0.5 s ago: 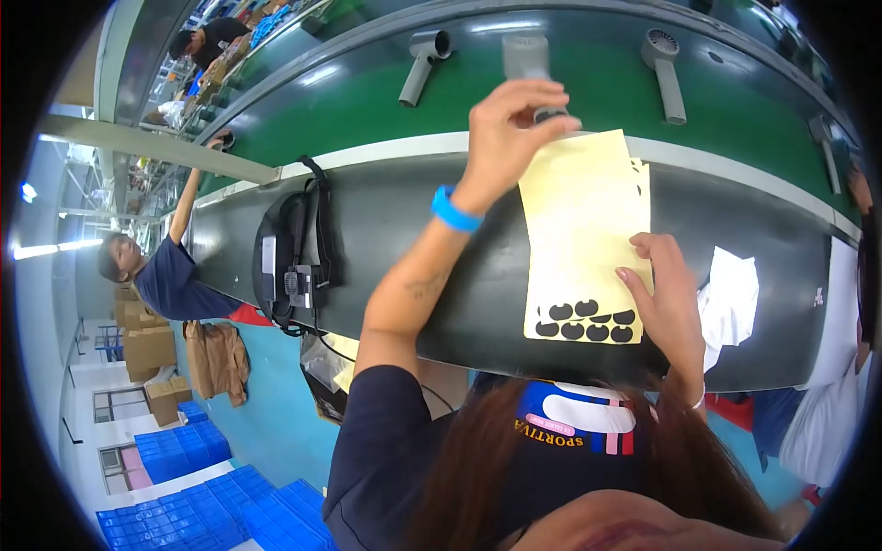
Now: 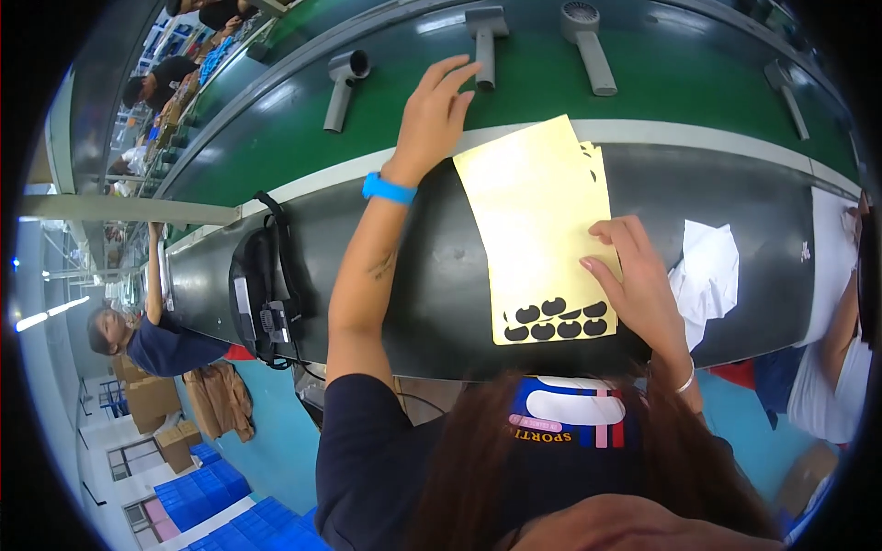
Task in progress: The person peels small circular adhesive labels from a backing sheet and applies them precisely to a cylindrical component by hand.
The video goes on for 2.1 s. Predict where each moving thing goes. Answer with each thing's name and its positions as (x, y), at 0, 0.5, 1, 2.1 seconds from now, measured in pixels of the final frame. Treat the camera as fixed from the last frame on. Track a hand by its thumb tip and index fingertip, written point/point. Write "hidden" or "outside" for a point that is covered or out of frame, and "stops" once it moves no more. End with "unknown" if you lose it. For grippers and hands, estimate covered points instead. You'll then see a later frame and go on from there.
grey hair dryer housing: (588, 45) (588, 45) (588, 45) (530, 220)
black round adhesive label: (594, 310) (575, 298) (573, 299) (573, 311)
left hand: (471, 102)/(483, 75) (543, 244)/(543, 201) (544, 247)/(544, 204) (503, 198)/(552, 201)
right hand: (591, 262)/(599, 235) (570, 295)/(570, 283) (592, 294)/(597, 289) (595, 307)/(631, 267)

